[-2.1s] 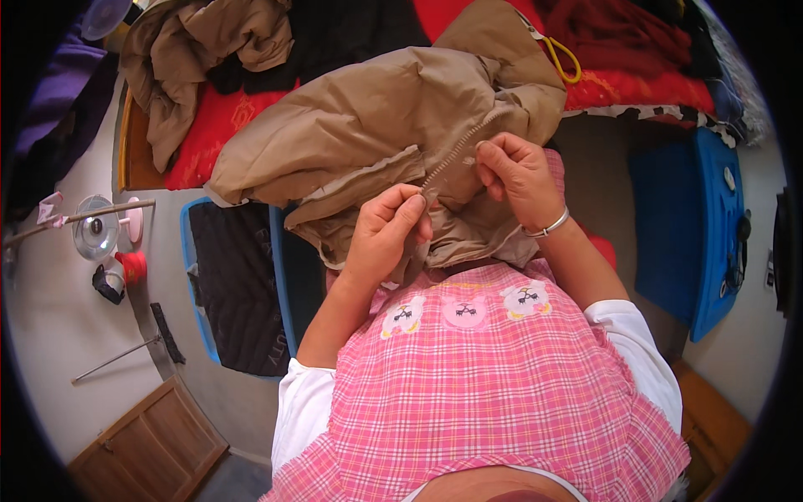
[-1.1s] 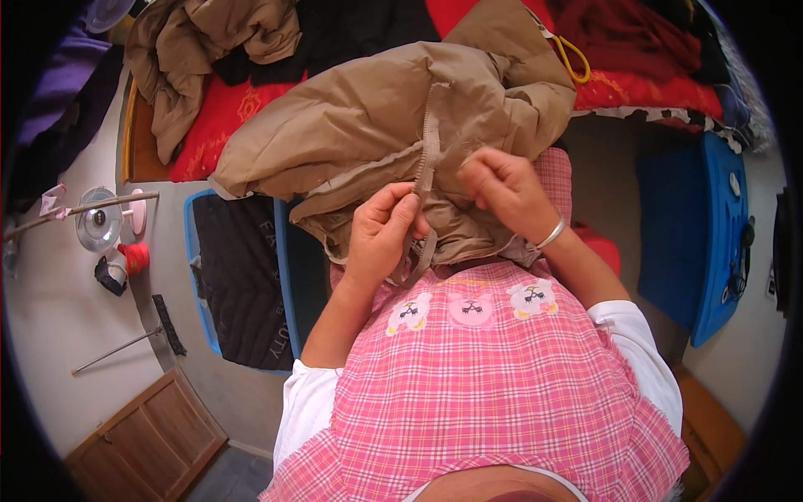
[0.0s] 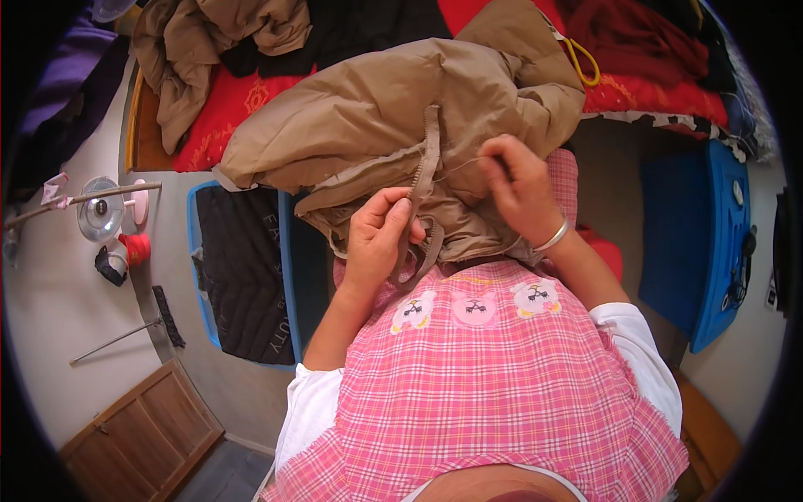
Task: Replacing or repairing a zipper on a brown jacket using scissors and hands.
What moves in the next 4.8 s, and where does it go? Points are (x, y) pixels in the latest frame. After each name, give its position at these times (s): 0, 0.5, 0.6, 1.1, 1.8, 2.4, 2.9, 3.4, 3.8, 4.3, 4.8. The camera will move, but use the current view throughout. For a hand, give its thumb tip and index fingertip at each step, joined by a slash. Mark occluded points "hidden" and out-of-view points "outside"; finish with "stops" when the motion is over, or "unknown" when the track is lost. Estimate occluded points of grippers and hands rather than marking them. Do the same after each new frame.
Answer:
brown padded jacket: (401, 132) (401, 132) (401, 132) (401, 132) (401, 132) (401, 132) (389, 148) (355, 162) (352, 171) (330, 178) (365, 151)
brown zipper strip: (420, 188) (445, 216) (442, 217) (438, 199) (404, 204) (409, 202) (345, 246) (227, 248) (248, 288) (280, 289) (278, 290)
left hand: (405, 203)/(417, 193) (429, 229)/(438, 222) (427, 232)/(437, 227) (429, 209)/(433, 225) (392, 211)/(404, 208) (397, 205)/(406, 197) (281, 170)/(294, 159) (110, 282)/(109, 276) (138, 329)/(138, 322) (183, 328)/(185, 323) (185, 323)/(187, 320)
right hand: (485, 161)/(488, 154) (464, 179)/(447, 184) (456, 186)/(442, 185) (466, 160)/(464, 176) (553, 134)/(538, 150) (542, 238)/(554, 228) (450, 243)/(432, 218) (433, 230)/(435, 222) (455, 211)/(449, 199) (422, 220)/(414, 208) (358, 270)/(343, 254)

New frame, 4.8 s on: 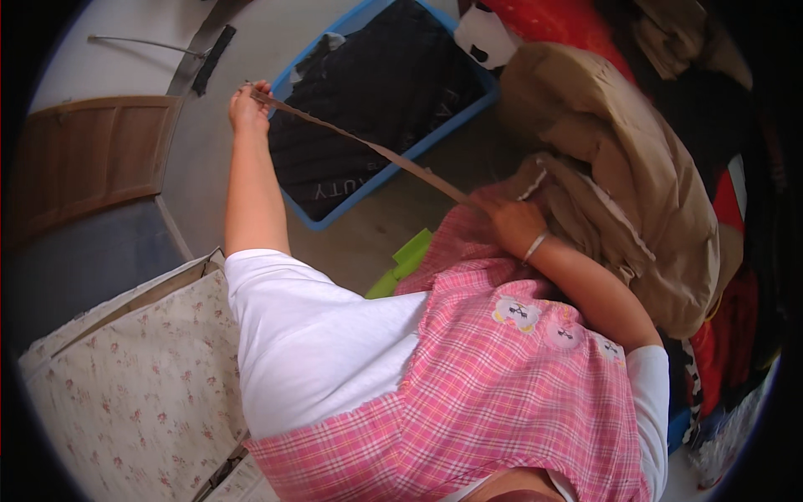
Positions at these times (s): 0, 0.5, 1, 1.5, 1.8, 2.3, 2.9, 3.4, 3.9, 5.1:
brown padded jacket: (615, 188) (613, 176) (630, 195) (703, 270) stops
brown zipper strip: (370, 147) (386, 135) (465, 104) outside (720, 98) (705, 167) (678, 204) (661, 220) (617, 196) (614, 204)
left hand: (247, 84)/(252, 83) (246, 87)/(251, 85) outside unknown
right hand: (485, 228)/(486, 201) (538, 209)/(537, 205) (661, 273)/(655, 270) (670, 338)/(675, 325) (706, 315)/(728, 293) (680, 229)/(704, 193) (676, 230)/(682, 201) (672, 230)/(670, 222) (677, 223)/(677, 220) (599, 253)/(601, 234)

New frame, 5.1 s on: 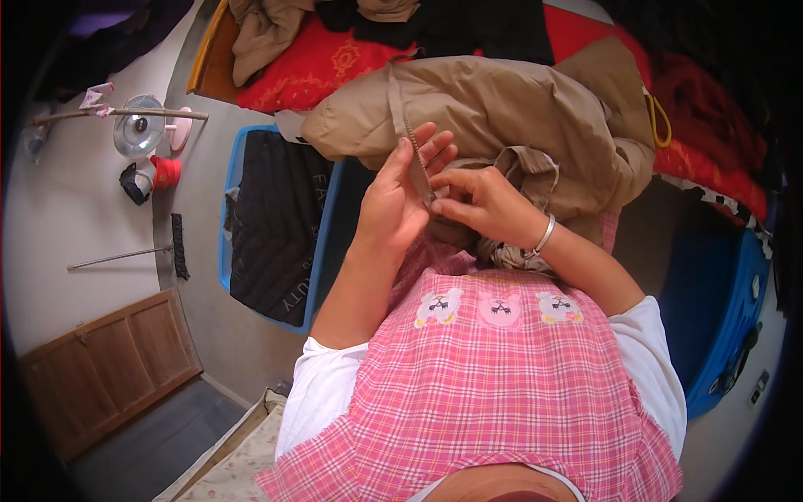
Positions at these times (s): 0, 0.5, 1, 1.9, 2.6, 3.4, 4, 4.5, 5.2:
brown zipper strip: (414, 163) (449, 147) (443, 145) (434, 142) (452, 142) (458, 146) (457, 145) (463, 146) (443, 163)
left hand: (397, 140)/(430, 129) (437, 176)/(440, 169) (438, 176)/(441, 172) (413, 121)/(425, 115) (450, 162)/(456, 155) (452, 174)/(455, 163) (450, 170)/(452, 153) (457, 179)/(458, 165) (415, 137)/(422, 125)
right hand: (441, 207)/(435, 191) (463, 164)/(457, 173) (464, 173)/(460, 161) (460, 187)/(455, 166) (480, 174)/(480, 167) (496, 145)/(499, 142) (490, 156)/(487, 145) (480, 152)/(483, 146) (460, 213)/(454, 200)

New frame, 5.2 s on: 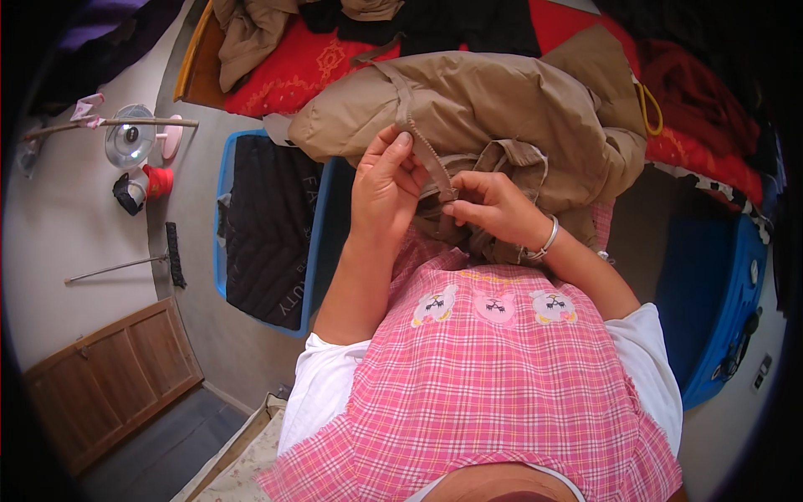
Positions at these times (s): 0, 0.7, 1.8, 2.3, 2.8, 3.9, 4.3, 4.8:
brown zipper strip: (430, 161) (437, 153) (432, 155) (401, 159) (402, 165) (370, 174) (352, 142) (251, 226)
left hand: (401, 136)/(408, 123) (436, 162)/(444, 171) (389, 136)/(402, 138) (379, 141)/(392, 140) (409, 167)/(426, 174) (393, 263)/(413, 257) (350, 216)/(345, 201) (281, 151)/(298, 149)
right hand: (450, 210)/(444, 197) (463, 190)/(467, 169) (479, 174)/(472, 145) (447, 204)/(438, 185) (439, 185)/(423, 162) (450, 61)/(444, 57) (438, 30)/(434, 26) (363, 186)/(350, 179)

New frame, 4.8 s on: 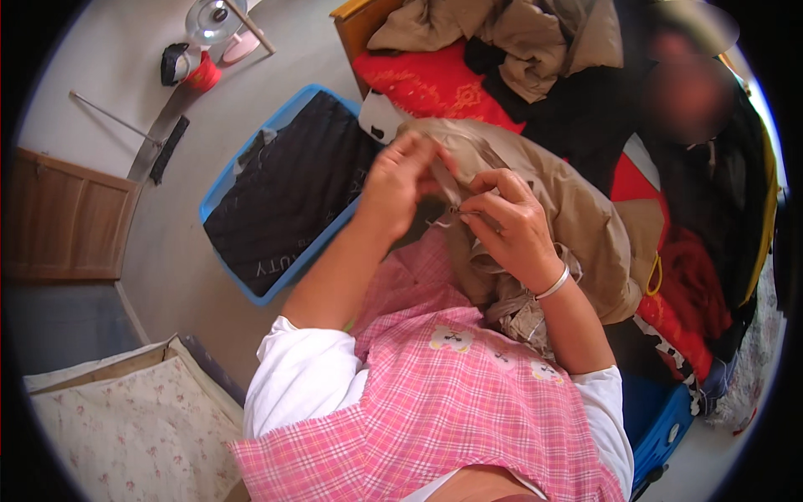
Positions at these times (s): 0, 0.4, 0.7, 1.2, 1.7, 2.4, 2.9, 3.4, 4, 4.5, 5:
brown padded jacket: (533, 220) (517, 221) (514, 222) (524, 228) (530, 236) (527, 235) (529, 235) (532, 234) (522, 227) (526, 219) (530, 189)
brown zipper strip: (445, 186) (254, 180) (253, 186) stops
left hand: (428, 139)/(442, 149) (207, 154)/(215, 151) (261, 193)/(252, 188) (471, 226)/(467, 228) (502, 269)/(502, 270) (507, 274)/(509, 282) (507, 285)/(511, 287) (508, 280)/(511, 284) (459, 219)/(446, 209) (459, 212)/(459, 208) (457, 45)/(458, 39)
right hand: (476, 216)/(476, 205) (514, 243)/(514, 224) (534, 269)/(541, 245) (547, 298)/(548, 291) (531, 303)/(531, 299) (524, 292)/(517, 297) (525, 289)/(518, 292) (529, 291)/(522, 293) (547, 274)/(562, 252) (508, 274)/(505, 232) (583, 271)/(583, 251)

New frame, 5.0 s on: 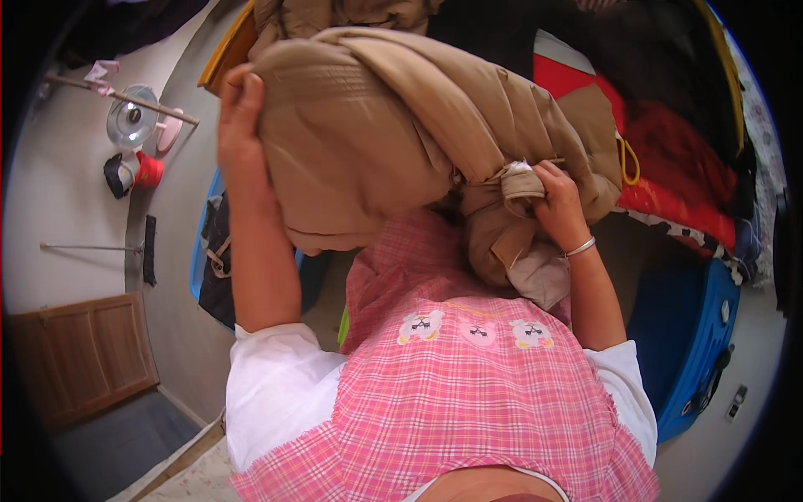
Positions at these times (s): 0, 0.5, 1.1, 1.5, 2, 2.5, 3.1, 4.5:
brown padded jacket: (420, 144) (483, 97) (481, 117) (494, 110) (486, 131) (458, 115) (462, 147) (477, 152)
left hand: (251, 74)/(258, 64) outside (466, 111)/(464, 110) (530, 142)/(532, 127) (477, 116)/(501, 79) outside (328, 233)/(325, 217) (473, 186)/(479, 178)
right hand: (538, 193)/(527, 173) (513, 247)/(516, 249) (528, 199)/(523, 177) (522, 146)/(525, 124) (542, 162)/(538, 149) (537, 168)/(528, 148) (573, 147)/(566, 134) (565, 177)/(560, 158)

